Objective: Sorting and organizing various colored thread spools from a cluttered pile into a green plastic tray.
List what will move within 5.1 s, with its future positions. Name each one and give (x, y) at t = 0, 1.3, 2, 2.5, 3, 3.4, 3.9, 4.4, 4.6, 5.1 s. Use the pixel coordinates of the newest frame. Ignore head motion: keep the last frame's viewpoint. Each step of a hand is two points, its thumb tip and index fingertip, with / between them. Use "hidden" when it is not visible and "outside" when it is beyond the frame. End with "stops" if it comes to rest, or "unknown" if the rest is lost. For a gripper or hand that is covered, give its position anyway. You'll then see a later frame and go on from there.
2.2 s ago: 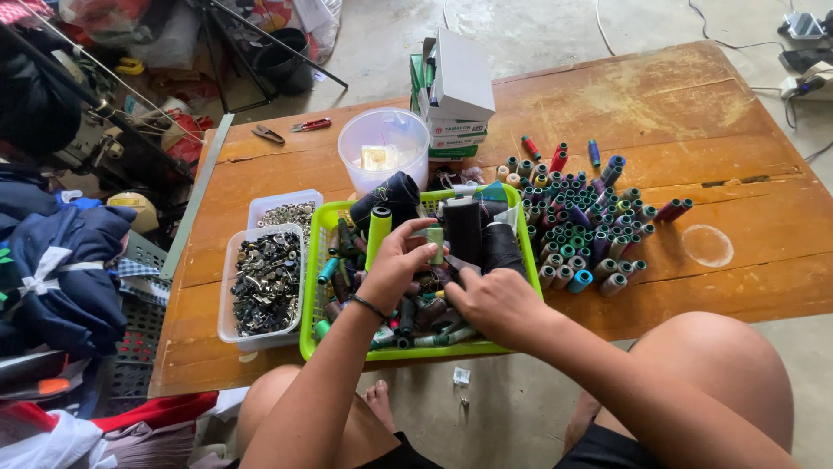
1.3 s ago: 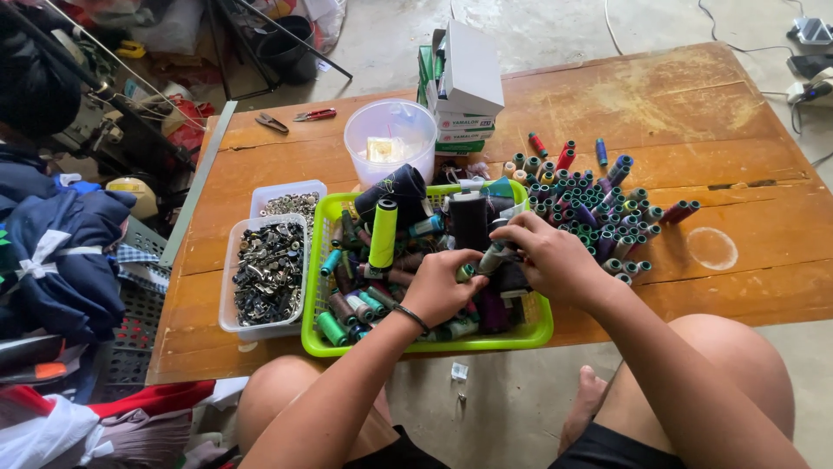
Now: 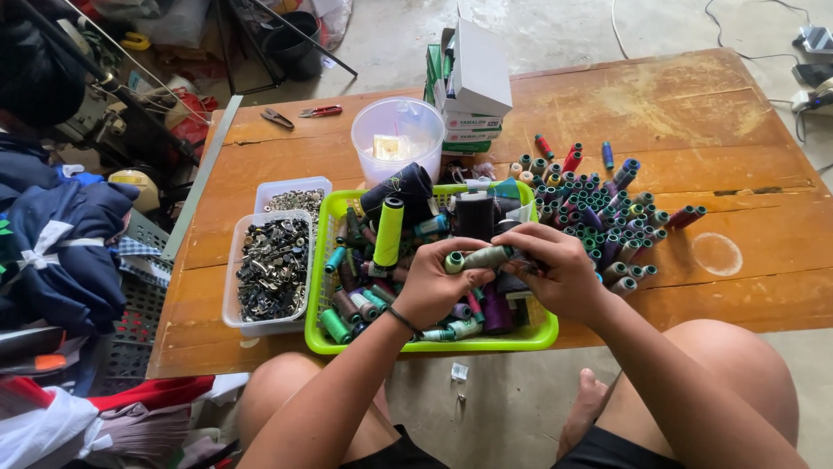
gray-green thread spool: (488, 257) (468, 224) (479, 233) (487, 239) (488, 261) (569, 203) (689, 223) hidden hidden hidden
light green thread spool: (454, 262) (423, 248) (436, 262) (444, 269) (454, 273) (441, 252) (440, 244) (442, 245) (441, 246) (453, 260)
red-handled thread snips: (527, 263) (540, 258) (514, 258) (533, 253) (525, 254) (609, 210) (703, 200) (673, 206) (675, 208) (648, 189)
left hand: (498, 274)/(493, 246) (462, 241)/(452, 219) (468, 246)/(467, 231) (473, 252)/(477, 237) (495, 269)/(494, 251) (479, 255)/(468, 224) (459, 238)/(456, 216) (461, 242)/(458, 222) (461, 243)/(460, 223) (452, 236)/(465, 216)
right hand: (499, 262)/(492, 242) (501, 256)/(502, 224) (513, 262)/(510, 255) (519, 254)/(524, 255) (498, 251)/(491, 252) (574, 208)/(572, 189) (688, 225)/(702, 223) (679, 226)/(685, 233) (675, 220)/(691, 233) (629, 198)/(639, 190)

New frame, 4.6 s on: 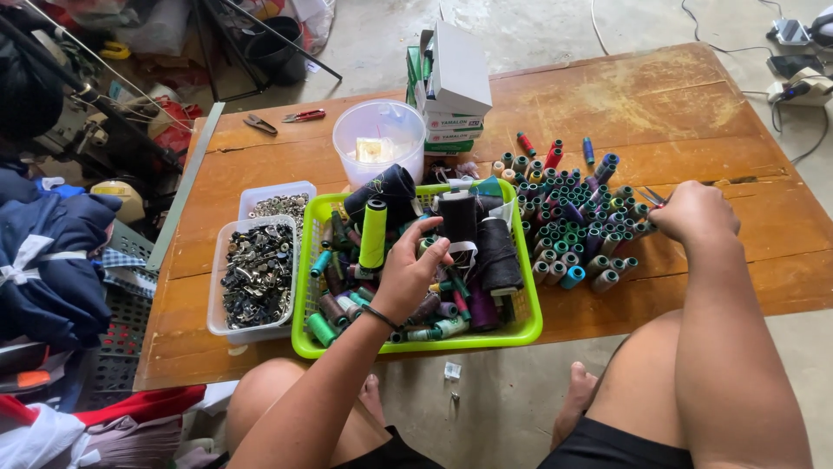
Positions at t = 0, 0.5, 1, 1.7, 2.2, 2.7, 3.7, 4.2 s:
light green thread spool: (426, 245) (438, 259) (455, 273) (485, 224) (521, 198) (469, 251) (466, 251) (474, 257)
red-handled thread snips: (655, 199) (627, 181) (489, 267) (528, 227) (570, 210) (514, 248) (513, 252) (510, 255)
left hand: (445, 242)/(444, 222) (435, 235)/(448, 214) (444, 249)/(458, 223) (463, 264)/(468, 265) (429, 259)/(426, 211) (464, 259)/(459, 243) (461, 259)/(455, 245) (467, 266)/(467, 254)
right hand: (655, 212)/(671, 223) (609, 191)/(618, 183) (458, 275)/(453, 248) (493, 233)/(501, 213) (527, 215)/(537, 193) (482, 262)/(483, 238) (500, 266)/(500, 247) (476, 262)/(472, 246)

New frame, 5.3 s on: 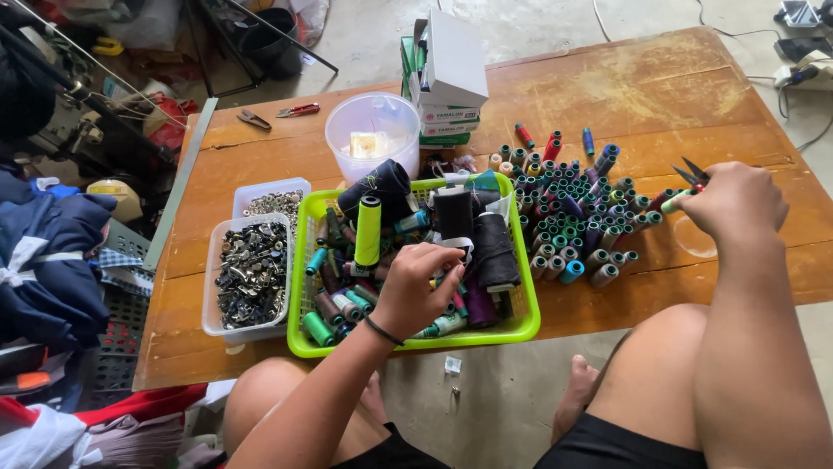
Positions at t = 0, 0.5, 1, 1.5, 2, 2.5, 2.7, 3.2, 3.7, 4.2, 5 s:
light green thread spool: (675, 202) (657, 203) hidden hidden hidden hidden hidden (655, 205) stops
pink thread spool: (457, 301) (457, 301) (457, 301) (457, 301) (457, 301) (457, 301) (457, 303) (479, 271) (480, 265) (456, 257) (458, 265)
red-handled thread snips: (692, 176) (666, 182) (661, 187) (659, 169) (624, 176) (606, 180) (603, 182) (550, 230) (511, 264) (517, 257) (502, 266)
left hand: (462, 268)/(464, 259) (452, 261)/(454, 252) (442, 259)/(443, 250) (435, 307)/(435, 316) (447, 297)/(437, 305) (462, 316)/(441, 301) (459, 317)/(444, 306) (473, 299)/(477, 247) (480, 296)/(475, 245) (460, 290)/(451, 232) (450, 294)/(466, 239)
right hand: (667, 202)/(696, 200) (656, 202)/(674, 206) (663, 205)/(674, 209) (649, 180)/(670, 176) (616, 183)/(629, 172) (599, 186)/(610, 175) (598, 185)/(608, 175) (518, 241)/(515, 225) (474, 285)/(472, 275) (481, 269)/(480, 273) (501, 278)/(493, 253)

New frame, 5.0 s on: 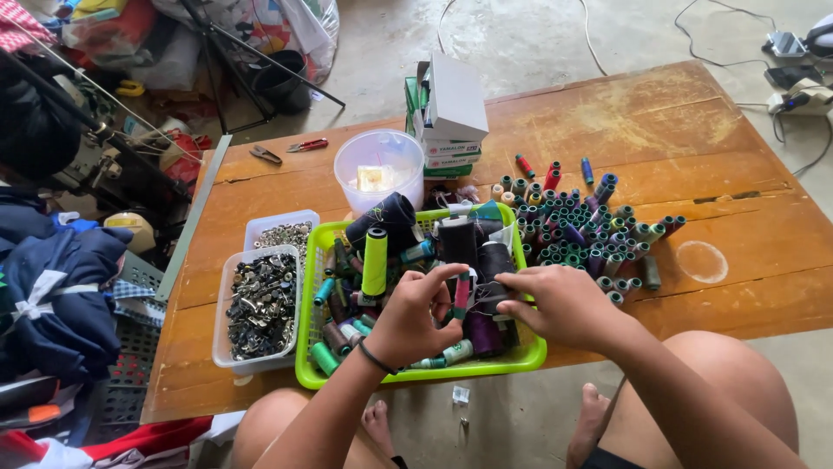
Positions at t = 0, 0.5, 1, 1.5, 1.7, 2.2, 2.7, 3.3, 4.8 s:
pink thread spool: (461, 294) (465, 301) (481, 308) (627, 203) (638, 189) hidden hidden hidden hidden
brown thread spool: hidden hidden hidden hidden hidden (434, 334) (434, 334) (430, 336) (464, 310)
red-handled thread snips: (505, 293) (498, 296) (507, 283) (669, 189) (673, 176) (620, 189) (611, 197) (607, 197) (505, 308)
left hand: (454, 322)/(469, 268) (455, 328)/(474, 271) (476, 337)/(484, 279) (446, 303)/(446, 272) (444, 301)/(442, 275) (436, 296)/(430, 280) (421, 296)/(413, 304) (431, 334)/(411, 330) (451, 313)/(454, 317)
right hand: (503, 306)/(496, 280) (501, 305)/(496, 290) (481, 300)/(478, 262) (633, 195)/(648, 192) (645, 185)/(660, 190) (614, 201)/(627, 206) (612, 208)/(624, 207) (616, 207)/(617, 203) (473, 320)/(474, 310)

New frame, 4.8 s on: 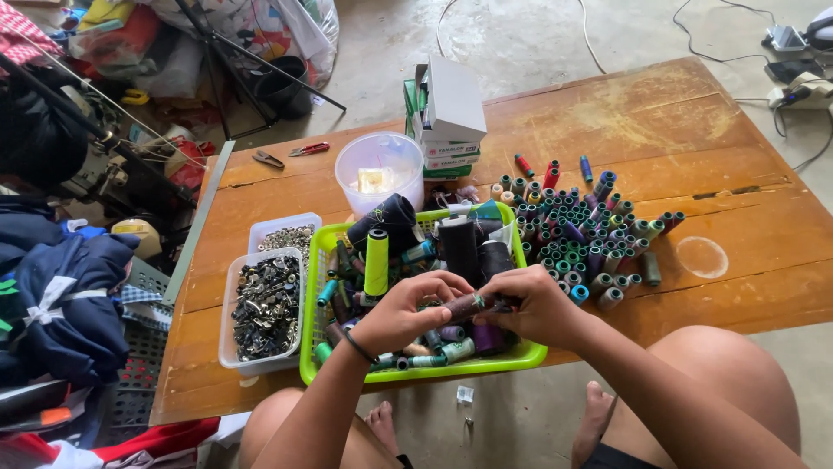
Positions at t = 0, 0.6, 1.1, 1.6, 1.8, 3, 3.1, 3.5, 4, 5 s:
brown thread spool: (463, 307) (428, 254) (464, 283) (440, 256) (453, 269) (455, 270) (463, 277) (473, 276) (476, 271) (488, 273)
red-handled thread snips: (504, 305) (504, 307) (515, 280) (491, 321) (498, 283) (511, 272) (505, 272) (521, 271) stops
left hand: (451, 311)/(454, 315) (423, 266)/(427, 263) (460, 293)/(462, 284) (434, 271)/(436, 260) (452, 285)/(450, 268) (446, 277)/(444, 271) (453, 283)/(455, 278) (447, 280)/(456, 277) (467, 282)/(468, 290) (461, 286)/(462, 252)
right hand: (473, 317)/(473, 307) (493, 318)/(492, 313) (483, 293)/(478, 257) (478, 339)/(472, 325) (465, 301)/(466, 277) (477, 282)/(481, 241) (472, 282)/(474, 237) (483, 284)/(482, 258) (481, 282)/(488, 258) (493, 282)/(491, 261)

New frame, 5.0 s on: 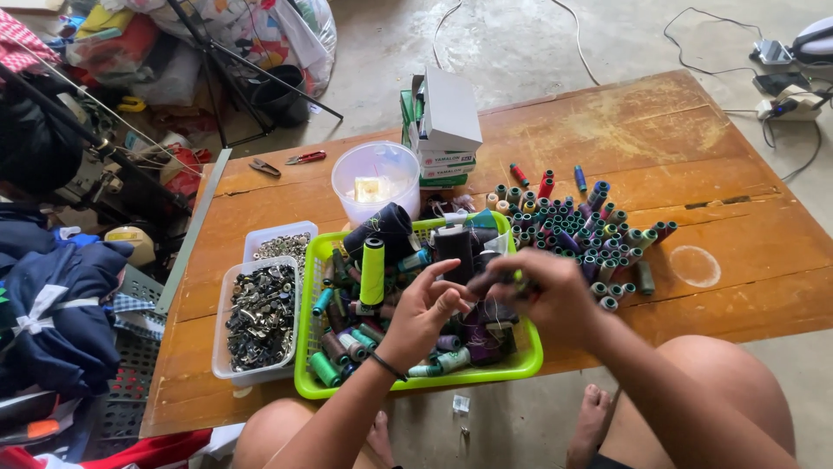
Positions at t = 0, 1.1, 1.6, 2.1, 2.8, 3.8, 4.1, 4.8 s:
brown thread spool: (484, 281) hidden (566, 183) stops
lavender thread spool: hidden hidden hidden hidden (449, 312) (414, 259) (422, 263) (419, 255)
red-handled thread snips: (517, 283) (574, 190) (528, 226) (449, 317) (468, 320) (495, 335) (511, 285) (504, 275)
left hand: (458, 294)/(458, 260) (455, 293)/(455, 280) (440, 314)/(440, 315) (424, 336)/(433, 337) (451, 312)/(455, 306) (413, 266)/(416, 251) (418, 273)/(416, 240) (413, 259)/(427, 246)
right hand: (490, 290)/(487, 270) (582, 200)/(582, 193) (543, 230)/(518, 212) (466, 329)/(458, 338) (483, 323)/(466, 311) (508, 318)/(482, 326) (499, 303)/(488, 268) (468, 309)/(470, 300)

